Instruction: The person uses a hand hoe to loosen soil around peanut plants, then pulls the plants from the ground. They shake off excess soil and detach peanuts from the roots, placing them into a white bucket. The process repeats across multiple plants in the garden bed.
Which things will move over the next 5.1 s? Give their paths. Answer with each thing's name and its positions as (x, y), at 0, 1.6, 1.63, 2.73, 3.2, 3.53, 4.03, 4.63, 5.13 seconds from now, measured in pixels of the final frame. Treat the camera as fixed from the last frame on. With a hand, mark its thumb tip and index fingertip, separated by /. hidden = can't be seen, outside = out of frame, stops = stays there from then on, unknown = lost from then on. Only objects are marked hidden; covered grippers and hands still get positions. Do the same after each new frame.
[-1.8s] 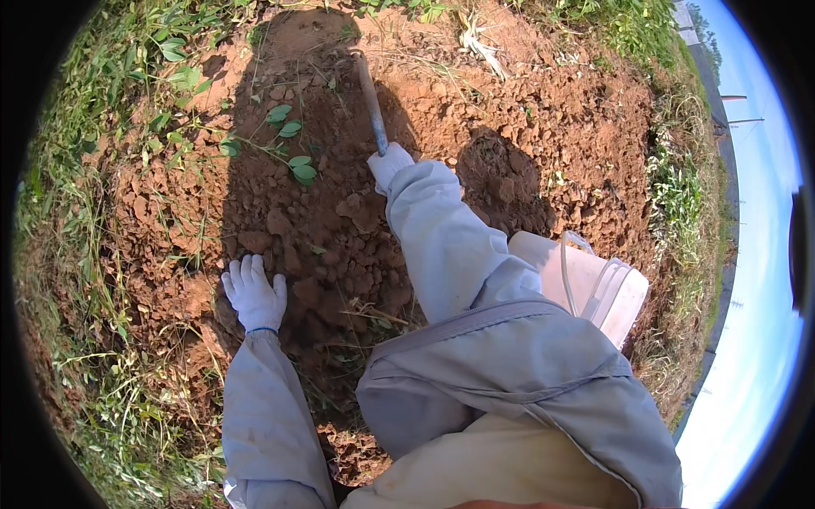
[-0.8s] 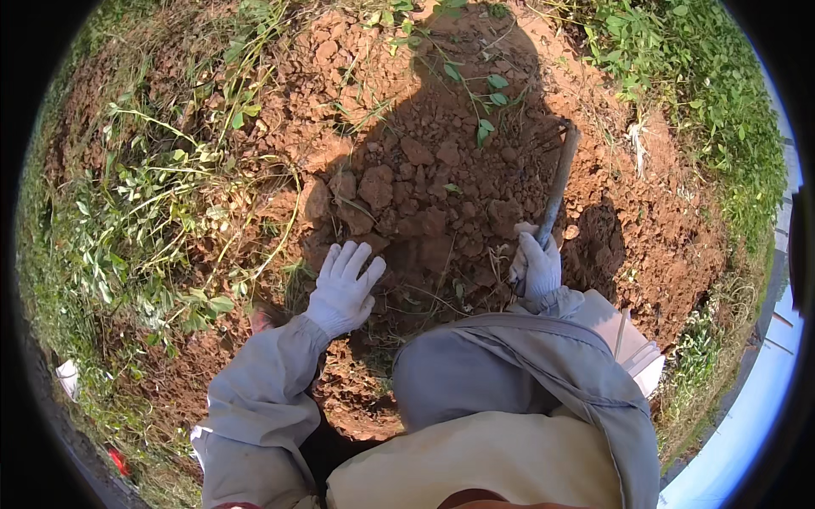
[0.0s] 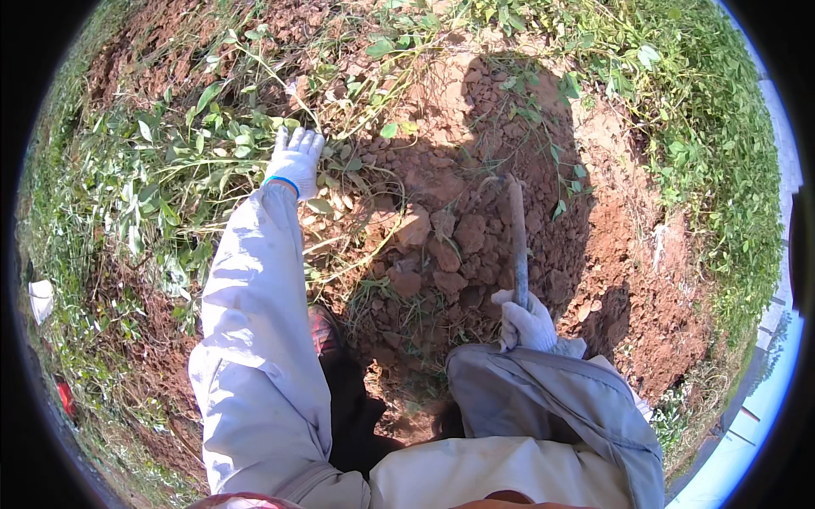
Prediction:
hand hoe: (518, 229) (552, 257) (552, 254) (555, 255) (608, 274) (621, 279) (775, 282) (423, 7) (402, 15)
peanut plant bunch: (255, 153) (274, 111) (268, 118) (282, 200) (259, 82) (404, 188) (405, 235) (371, 205) (371, 204)
left hand: (309, 175)/(315, 133) (307, 110)/(282, 90) (285, 115)/(259, 101) (276, 184)/(267, 171) outside (352, 177)/(340, 157) (363, 215)/(359, 206) (374, 221)/(374, 211) (372, 221)/(369, 216)
right hand: (507, 307)/(500, 299) (511, 349)/(513, 333) (511, 349)/(513, 333) (506, 350)/(506, 330) (544, 347)/(539, 326) (558, 347)/(550, 324) (662, 343)/(670, 225) (399, 123)/(426, 106) (389, 131)/(417, 120)

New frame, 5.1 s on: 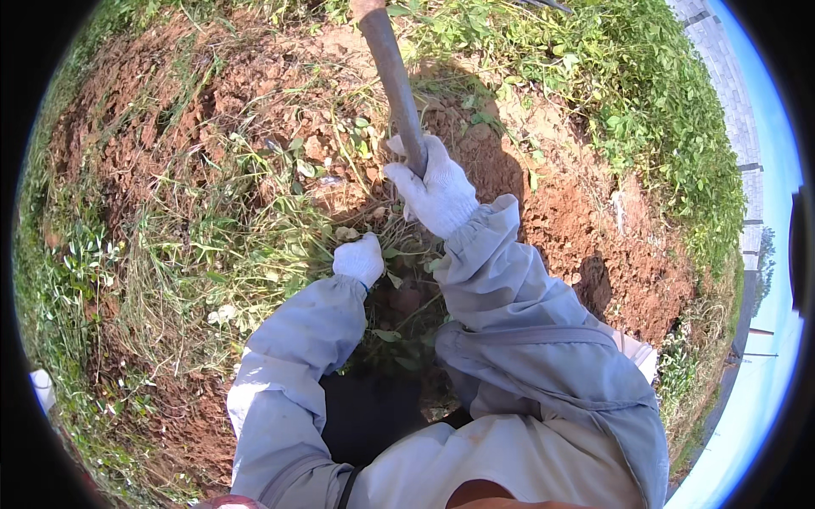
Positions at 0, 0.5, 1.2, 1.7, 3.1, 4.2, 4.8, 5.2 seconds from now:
hand hoe: (392, 70) (508, 108) (494, 205) (528, 241) (546, 252) stops
peanut plant bunch: (372, 235) (396, 245) (406, 244) (432, 215) (461, 273) (453, 298) (455, 305) (449, 300)
left hand: (370, 251)/(365, 247) (370, 255)/(366, 248) (375, 252)/(358, 241) (372, 179)/(377, 173) (453, 269)/(439, 259) (452, 320)/(439, 297) (453, 311)/(444, 288) (441, 292)/(418, 276)
right hand: (389, 169)/(405, 156) (478, 191)/(484, 184) (486, 255)/(487, 254) (520, 281)/(526, 276) (405, 358)/(403, 355) (518, 318)/(518, 305) (549, 310)/(532, 282) (582, 292)/(558, 272)

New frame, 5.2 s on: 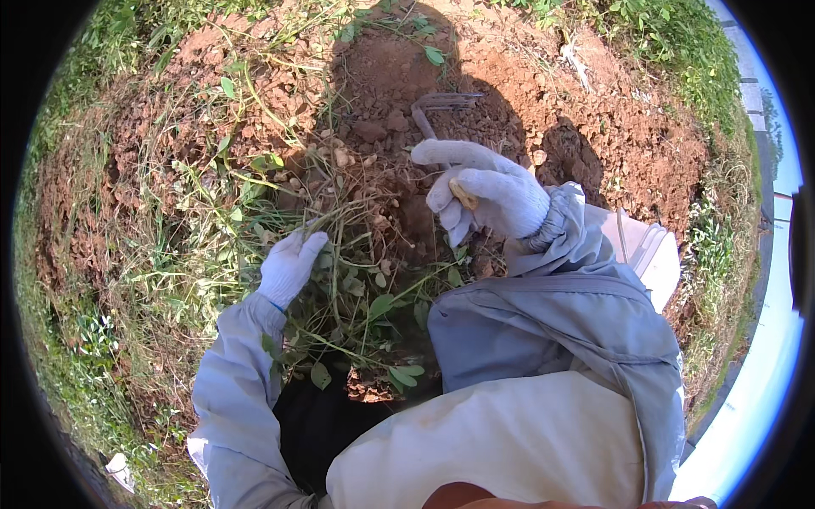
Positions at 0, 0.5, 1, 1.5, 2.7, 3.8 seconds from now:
peanut plant bunch: (341, 242) (350, 231) (340, 191) (340, 191) (258, 156) (271, 178)
white plastic bucket: (639, 252) (639, 252) (613, 260) (616, 259) (584, 193) (584, 193)
peanut pod: (463, 193) (504, 174) hidden hidden hidden hidden
left hand: (320, 238)/(307, 229) (321, 234)/(298, 212) (483, 187)/(483, 149) (300, 227)/(294, 172) (247, 155)/(243, 98) (294, 232)/(323, 227)
right hand: (459, 177)/(421, 160) (507, 147)/(470, 133) (655, 270)/(657, 259) (620, 258)/(625, 236) (284, 239)/(299, 186) (240, 193)/(254, 184)

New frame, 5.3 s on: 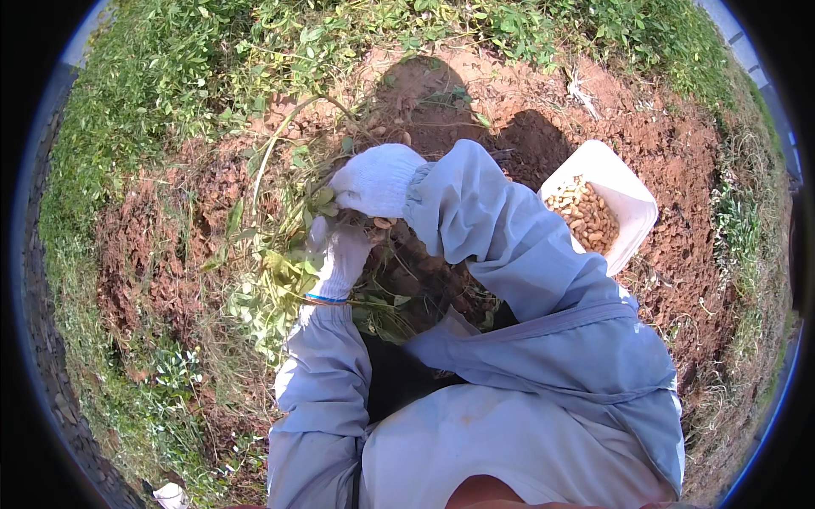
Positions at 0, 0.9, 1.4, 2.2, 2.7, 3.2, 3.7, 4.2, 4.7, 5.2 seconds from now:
peanut plant bunch: (318, 216) (326, 200) (334, 192) (338, 196) (339, 196) (343, 195) stops
handful of peanut pods: hidden hidden (417, 228) (387, 207) (405, 250) (397, 232) hidden hidden hidden hidden
left hand: (331, 216)/(353, 200) (312, 191)/(349, 185) (305, 191)/(339, 182) (346, 189)/(369, 179) (338, 184)/(359, 175) (329, 191)/(352, 179) (331, 186)/(353, 176) (325, 190)/(347, 174) (322, 192)/(345, 174) (329, 191)/(353, 177)
right hand: (345, 199)/(344, 191) (368, 202)/(388, 182) (418, 226)/(410, 217) (396, 217)/(392, 196) (404, 228)/(401, 227) (397, 222)/(394, 221) (388, 247)/(392, 236) (383, 246)/(402, 224) (386, 234)/(405, 206) (387, 229)/(404, 216)

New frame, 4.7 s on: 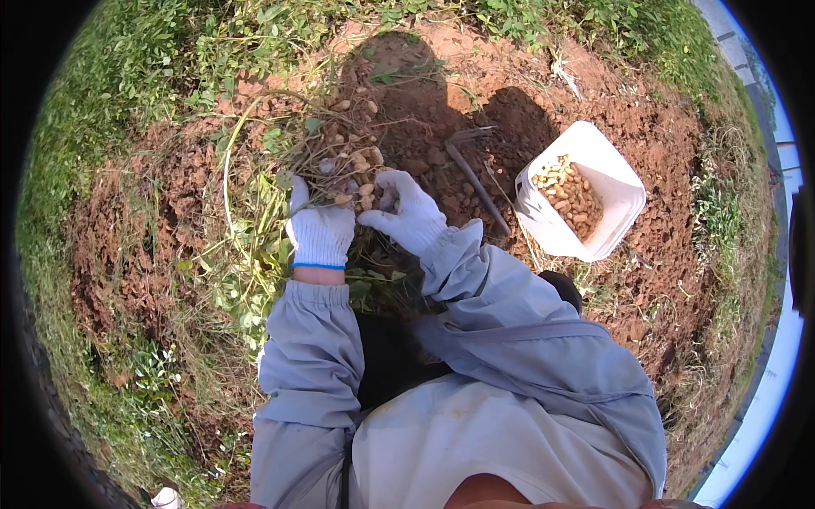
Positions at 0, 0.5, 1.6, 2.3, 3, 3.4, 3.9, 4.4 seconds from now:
peanut plant bunch: (316, 176) (318, 177) (314, 180) (322, 175) (341, 172) (333, 172) (328, 160) (331, 160)
handful of peanut pods: hidden hidden hidden (405, 264) (412, 241) (399, 232) (372, 303) (406, 195)
left hand: (291, 174)/(317, 153) (300, 172)/(325, 155) (300, 172)/(325, 154) (304, 173)/(323, 159) (366, 193)/(376, 180) (362, 174)/(379, 177) (332, 161)/(339, 166) (331, 168)/(341, 178)
right hand: (363, 218)/(383, 186) (365, 212)/(383, 197) (374, 219)/(363, 175) (397, 242)/(381, 248) (401, 214)/(388, 231) (384, 203)/(377, 231) (366, 311)/(377, 306) (386, 188)/(389, 183)

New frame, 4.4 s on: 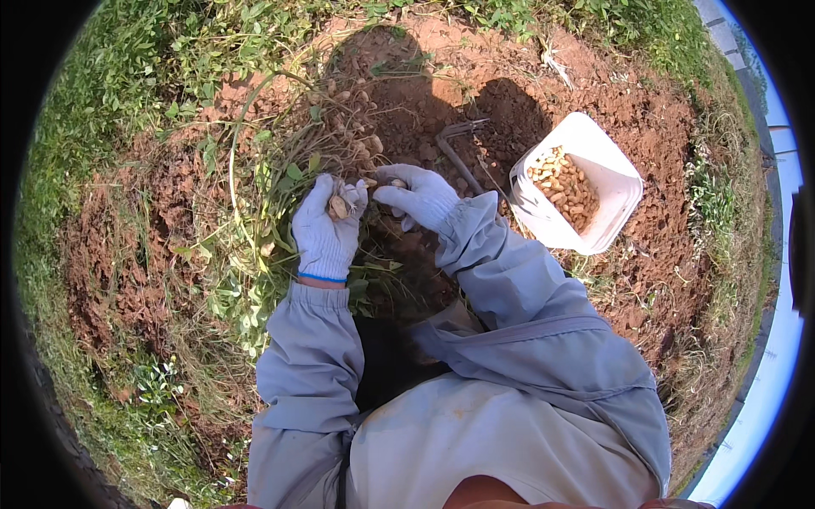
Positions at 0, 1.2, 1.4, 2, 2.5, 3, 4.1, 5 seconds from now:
peanut plant bunch: (318, 165) (317, 163) (322, 165) (311, 181) (308, 182) (306, 192) (295, 180) (295, 182)
left hand: (319, 175)/(329, 184) (318, 174)/(333, 176) (330, 178)/(344, 179) (335, 194)/(344, 200) (305, 200)/(316, 205) (336, 208)/(343, 207) (280, 191)/(319, 180) (286, 192)/(325, 187)
right hand: (377, 192)/(379, 185) (560, 169)/(574, 141) (383, 221)/(392, 192) (363, 252)/(384, 241) (375, 358)/(393, 368) (361, 207)/(353, 185) (354, 229)/(364, 204) (338, 211)/(341, 198)

